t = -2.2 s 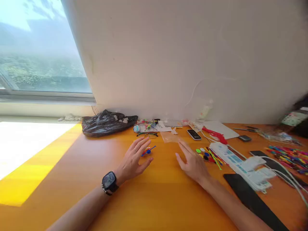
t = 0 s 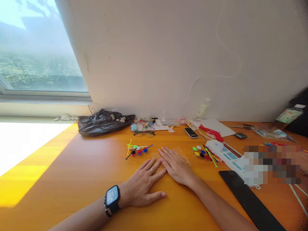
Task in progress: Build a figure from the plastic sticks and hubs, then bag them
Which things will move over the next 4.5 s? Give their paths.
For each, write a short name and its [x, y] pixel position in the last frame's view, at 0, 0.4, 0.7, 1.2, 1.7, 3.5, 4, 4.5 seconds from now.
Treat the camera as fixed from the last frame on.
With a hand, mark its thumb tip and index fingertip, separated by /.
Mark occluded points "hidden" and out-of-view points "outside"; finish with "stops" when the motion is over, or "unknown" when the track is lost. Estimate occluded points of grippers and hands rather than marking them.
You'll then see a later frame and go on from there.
clear plastic zip bag: [170, 160] [170, 162] [170, 163] [167, 166] [165, 171] [140, 142] [123, 135] [108, 129]
left hand: [165, 198]/[169, 168] [164, 198]/[165, 164] [165, 198]/[164, 165] [162, 183]/[165, 172] [162, 184]/[165, 165] [145, 159]/[135, 136] unknown
right hand: [162, 160]/[159, 151] [165, 161]/[161, 151] [165, 163]/[164, 148] [174, 154]/[176, 152] [168, 159]/[168, 150] [158, 197]/[151, 173] unknown

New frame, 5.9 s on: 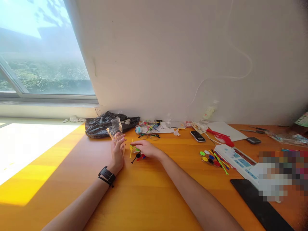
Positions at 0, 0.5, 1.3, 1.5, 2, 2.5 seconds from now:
clear plastic zip bag: [116, 132] [120, 132] [136, 144] [138, 145] [135, 148] [133, 144]
green stick with green hub: [137, 150] [144, 149] [156, 126] [149, 125] [139, 149] [130, 152]
left hand: [123, 138]/[121, 133] [126, 139]/[123, 133] [142, 152]/[134, 135] [145, 154]/[136, 136] [144, 155]/[131, 134] [140, 150]/[128, 133]
right hand: [135, 147]/[129, 145] [140, 145]/[137, 143] [158, 120]/[161, 121] [156, 118]/[157, 119] [138, 143]/[139, 147] [145, 142]/[143, 144]

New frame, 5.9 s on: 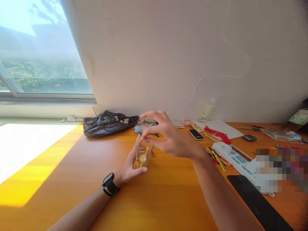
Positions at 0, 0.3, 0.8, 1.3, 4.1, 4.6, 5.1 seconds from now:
clear plastic zip bag: [142, 154] [142, 153] [129, 139] [127, 136] [126, 139] [131, 143] [137, 148]
green stick with green hub: [141, 160] [141, 159] hidden hidden [126, 148] hidden hidden
yellow stick with yellow hub: [144, 156] [144, 155] [132, 161] hidden [129, 155] [131, 155] [132, 155]
red stick with red hub: [144, 157] [144, 157] [144, 157] [146, 156] [130, 151] [133, 153] [136, 155]
black stick with black hub: [137, 154] [137, 154] [137, 154] [137, 154] [139, 149] [159, 118] [139, 141]
left hand: [146, 168]/[143, 138] [141, 164]/[144, 138] [136, 152]/[140, 135] [132, 145]/[132, 134] [133, 143]/[128, 135] unknown
right hand: [148, 139]/[143, 145] [147, 137]/[142, 143] [152, 129]/[147, 130] [155, 156]/[154, 154] [140, 149]/[141, 150] [162, 114]/[165, 112] [144, 135]/[140, 140]

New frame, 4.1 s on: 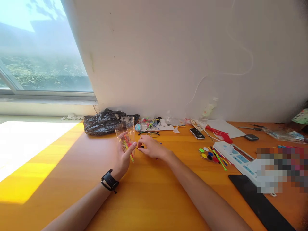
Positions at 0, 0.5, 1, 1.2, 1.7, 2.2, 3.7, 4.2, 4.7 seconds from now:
clear plastic zip bag: [127, 137] [132, 141] [138, 147] [138, 148] [137, 148] [128, 140] hidden [139, 153] [141, 146]
red stick with red hub: [131, 149] [134, 151] [137, 153] [137, 156] [137, 155] hidden hidden [141, 158] [139, 155]
black stick with black hub: [140, 147] [160, 117] [140, 140] [135, 143] [136, 151] [129, 145] hidden [142, 153] [141, 150]
white stick with white hub: [149, 151] [149, 151] [149, 151] [149, 151] [149, 151] [151, 150] [142, 142] [137, 148] [135, 148]
right hand: [141, 147]/[142, 148] [164, 113]/[167, 110] [145, 134]/[141, 139] [139, 137]/[135, 142] [140, 134]/[140, 139] [149, 152]/[152, 150] [147, 138]/[139, 142] [146, 146]/[143, 156] [162, 144]/[158, 142]

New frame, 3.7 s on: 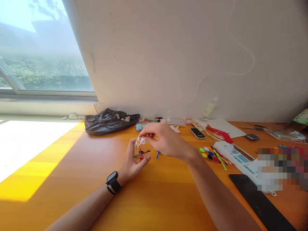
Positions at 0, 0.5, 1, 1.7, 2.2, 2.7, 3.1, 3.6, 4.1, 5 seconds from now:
clear plastic zip bag: hidden [140, 152] [142, 145] [142, 145] [141, 146] [140, 148] [142, 147] [149, 151] [155, 165] [158, 168]
green stick with green hub: hidden hidden hidden hidden hidden hidden [143, 159] [151, 162] [152, 176] [157, 177]
red stick with red hub: hidden [142, 157] [140, 154] [144, 151] [144, 151] [143, 151] [148, 153] [153, 155] [158, 170] [164, 169]
black stick with black hub: hidden [143, 152] [141, 149] [143, 145] [142, 145] [142, 145] [144, 145] [149, 154] [155, 165] [159, 164]
white stick with white hub: [143, 141] [138, 147] [136, 147] [137, 145] [137, 146] [136, 146] [140, 151] [145, 159] [150, 166] [155, 169]
blue stick with blue hub: [158, 153] [159, 151] [159, 151] [166, 118] [151, 145] [141, 148] [142, 149] [150, 156] [155, 168] [162, 169]
right hand: [148, 137]/[140, 142] [147, 145]/[144, 155] [163, 144]/[159, 142] [173, 122]/[174, 122] [158, 139]/[158, 146] [147, 144]/[150, 145] [150, 136]/[150, 140] [155, 132]/[157, 128] [163, 156]/[159, 152] [167, 152]/[165, 158]

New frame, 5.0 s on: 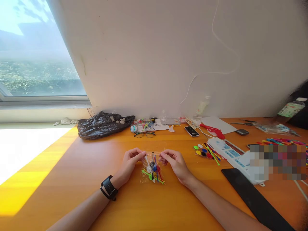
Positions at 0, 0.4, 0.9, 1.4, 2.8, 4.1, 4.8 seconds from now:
clear plastic zip bag: [153, 167] [155, 171] [155, 172] [157, 171] [157, 172] [152, 159] [162, 188]
green stick with green hub: [152, 177] [155, 182] [156, 182] [158, 181] [159, 182] [154, 168] [172, 192]
red stick with red hub: [158, 169] [161, 173] [162, 172] [163, 172] [163, 174] [158, 161] [168, 181]
black stick with black hub: [153, 164] [155, 168] [155, 168] [156, 168] [157, 170] [153, 158] [162, 185]
white stick with white hub: [149, 169] [151, 173] [152, 174] [154, 174] [153, 175] [150, 162] [164, 193]
blue stick with blue hub: [155, 169] [157, 172] [159, 172] [160, 172] [161, 174] [156, 160] [166, 183]
left hand: [147, 152]/[144, 158] [149, 153]/[147, 159] [146, 154]/[147, 152] [145, 154]/[145, 157] [151, 158]/[148, 156] [148, 154]/[147, 159] [135, 142]/[137, 144]
right hand: [161, 152]/[160, 158] [162, 152]/[161, 154] [165, 155]/[162, 154] [167, 155]/[166, 157] [162, 157]/[164, 150] [162, 151]/[161, 152] [164, 178]/[161, 175]

